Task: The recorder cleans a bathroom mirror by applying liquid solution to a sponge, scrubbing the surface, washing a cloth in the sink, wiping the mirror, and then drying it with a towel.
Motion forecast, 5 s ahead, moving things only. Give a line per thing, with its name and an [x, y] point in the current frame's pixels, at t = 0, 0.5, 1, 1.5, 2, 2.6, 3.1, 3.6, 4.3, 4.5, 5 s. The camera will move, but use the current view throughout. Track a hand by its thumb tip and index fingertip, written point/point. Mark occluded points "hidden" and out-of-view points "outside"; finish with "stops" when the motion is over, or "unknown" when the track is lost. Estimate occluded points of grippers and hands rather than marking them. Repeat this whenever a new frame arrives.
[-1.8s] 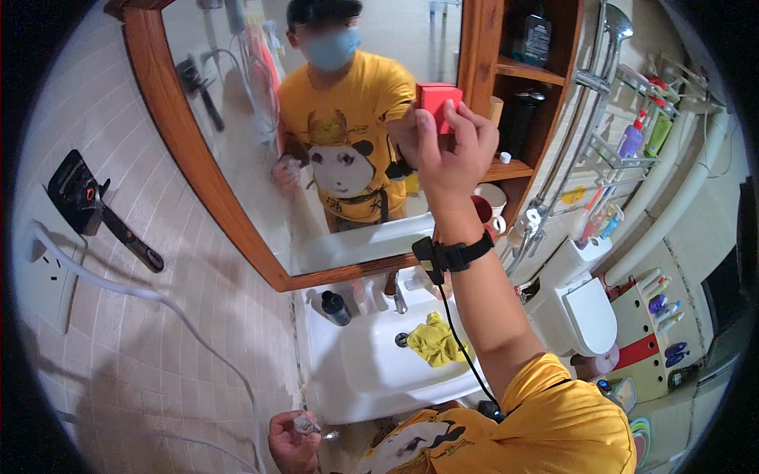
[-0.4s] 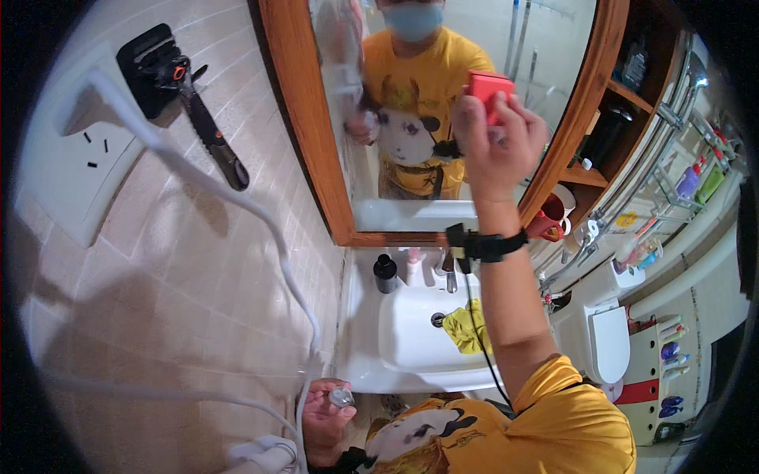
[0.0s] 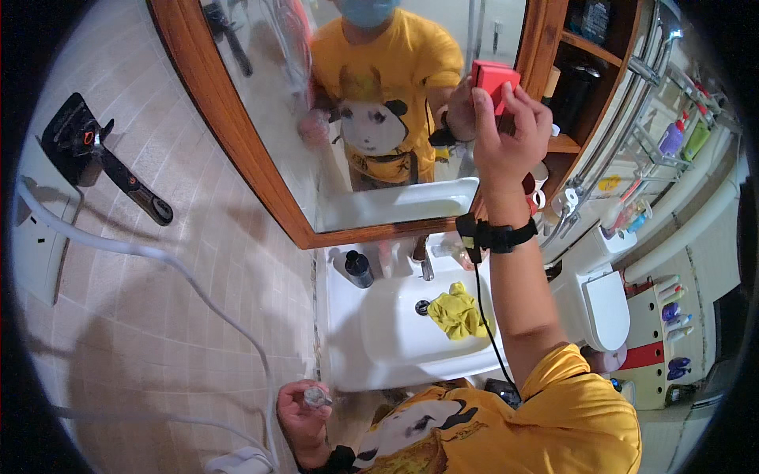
red and black sponge block: [497, 89] [415, 113] [289, 146] [402, 131] [481, 146] [326, 160] [313, 187] [481, 160] [376, 182] [310, 202] [336, 206]
small clear solution bottle: [315, 397] [322, 402] [326, 414] [323, 412] [317, 406] [326, 411] [327, 417] [318, 410] [324, 412] [323, 416] [322, 420]
left hand: [333, 407]/[304, 384] [337, 412]/[310, 388] [340, 423]/[315, 399] [341, 422]/[312, 397] [331, 415]/[304, 390] [342, 423]/[313, 398] [342, 427]/[314, 402] [333, 419]/[306, 396] [336, 423]/[308, 399] [338, 424]/[310, 402] [341, 430]/[310, 406]
right hand: [480, 96]/[504, 88] [395, 120]/[415, 111] [279, 154]/[289, 142] [389, 137]/[410, 126] [464, 155]/[487, 147] [318, 173]/[329, 163] [309, 197]/[318, 188] [463, 167]/[484, 158] [365, 196]/[378, 189] [308, 213]/[316, 207] [334, 217]/[345, 210]

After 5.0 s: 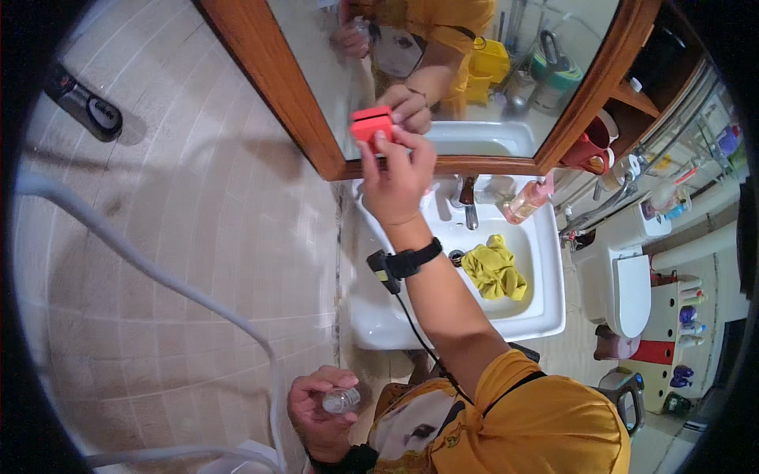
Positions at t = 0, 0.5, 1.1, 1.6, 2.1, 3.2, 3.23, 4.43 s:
red and black sponge block: [372, 129] [539, 128] [424, 141] [379, 145] [507, 274] [573, 264] [570, 264] [453, 306]
small clear solution bottle: [340, 401] [355, 389] [360, 398] [339, 411] [392, 426] [562, 391] [555, 388] [470, 300]
left hand: [363, 413]/[327, 381] [357, 406]/[320, 373] [362, 415]/[327, 381] [367, 408]/[335, 373] [399, 388]/[396, 345] [463, 371]/[480, 362] [457, 368]/[476, 362] [452, 328]/[412, 306]
right hand: [369, 143]/[385, 135] [520, 135]/[542, 134] [409, 154]/[426, 150] [365, 154]/[383, 143] [529, 267]/[498, 248] [593, 259]/[567, 241] [588, 258]/[562, 241] [480, 288]/[481, 256]

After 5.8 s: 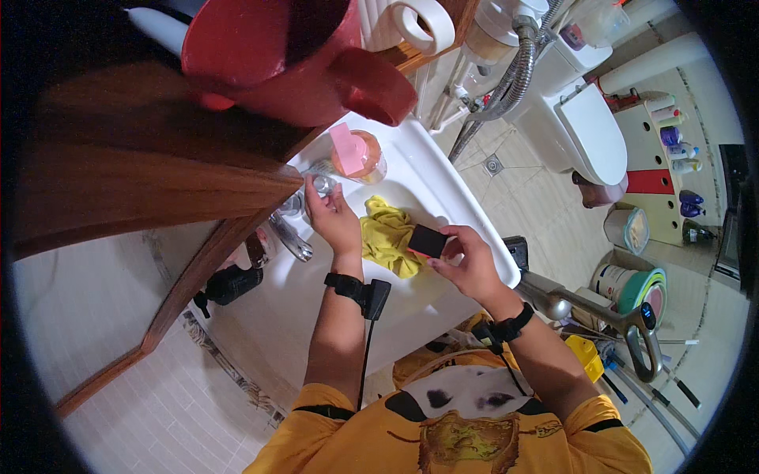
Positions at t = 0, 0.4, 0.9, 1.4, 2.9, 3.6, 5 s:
red and black sponge block: [428, 242] [336, 222] [325, 193] stops
yellow cloth: [389, 237] [389, 237] [389, 237] [373, 309] [347, 277] [347, 267] [343, 261]
left hand: [340, 185]/[313, 172] [381, 313]/[366, 296] [361, 353]/[348, 343] [373, 322]/[350, 306] [324, 261]/[337, 249] [336, 269]/[316, 254] [330, 246]/[324, 237]
right hand: [430, 261]/[439, 228] [340, 241]/[356, 212] [327, 221]/[348, 188] [392, 318]/[375, 304] [346, 259]/[344, 246] [350, 258]/[345, 239] [356, 264]/[347, 243]

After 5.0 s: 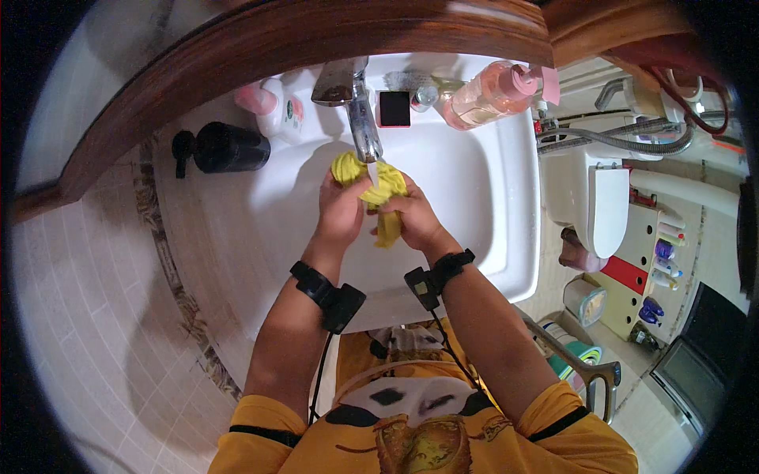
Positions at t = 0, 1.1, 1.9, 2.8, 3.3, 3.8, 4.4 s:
yellow cloth: [374, 190] [376, 200] [376, 206] [373, 205] [370, 197] [376, 216] [365, 213]
left hand: [363, 166]/[359, 154] [348, 185]/[351, 191] [371, 199]/[364, 197] [374, 183]/[376, 169] [367, 172]/[370, 164] [367, 180]/[378, 169] [364, 183]/[355, 160]
right hand: [380, 201]/[374, 174] [370, 178]/[379, 171] [374, 181]/[373, 183] [379, 228]/[369, 185] [377, 230]/[385, 212] [373, 236]/[368, 219] [316, 86]/[296, 116]

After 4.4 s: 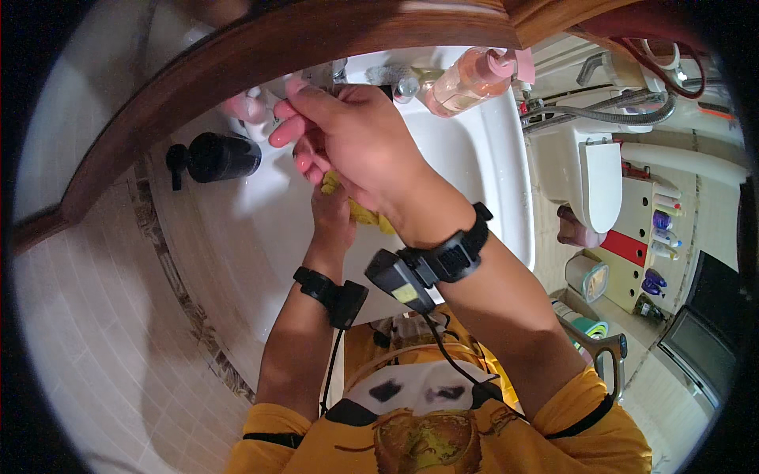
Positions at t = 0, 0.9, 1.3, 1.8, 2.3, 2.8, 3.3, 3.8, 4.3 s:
yellow cloth: [358, 207] [355, 185] [374, 197] [351, 185] [369, 174] [341, 200] [331, 234] [372, 281] [375, 234]
chrome faucet lever: [318, 77] [339, 83] [339, 83] [339, 83] [339, 83] [328, 88] [337, 101] stops
left hand: [355, 178]/[344, 157] [346, 162]/[347, 155] [361, 178]/[366, 159] [355, 171]/[359, 157] [353, 163]/[365, 150] [339, 186]/[334, 171] [305, 229]/[317, 183] [384, 307]/[338, 194] [346, 236]/[343, 219]
right hand: [298, 91]/[282, 121] [358, 204]/[366, 174] [381, 199]/[377, 189] [348, 203]/[358, 165] [372, 197]/[373, 173] [389, 156]/[337, 86] [381, 191]/[344, 185] [408, 279]/[350, 274] [400, 255]/[400, 238]

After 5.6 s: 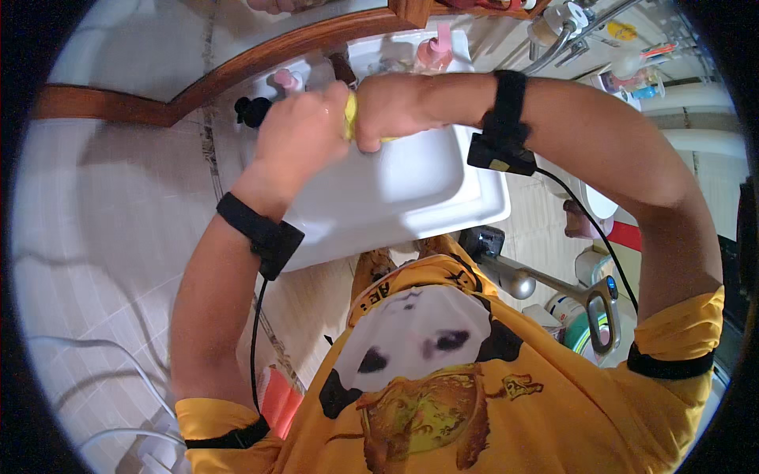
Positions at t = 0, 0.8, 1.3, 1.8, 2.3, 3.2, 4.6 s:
yellow cloth: [351, 115] [371, 170] [338, 119] [389, 142] [386, 165] [422, 236] [379, 144]
left hand: [337, 122]/[334, 104] [366, 184]/[360, 163] [367, 133]/[405, 155] [370, 144]/[371, 133] [397, 189]/[393, 180] [416, 221]/[445, 216] [406, 161]/[386, 157]
right hand: [374, 150]/[383, 140] [385, 175]/[374, 155] [385, 220]/[393, 212] [414, 147]/[420, 138] [407, 156]/[406, 146] [432, 296]/[456, 276] [392, 128]/[394, 114]

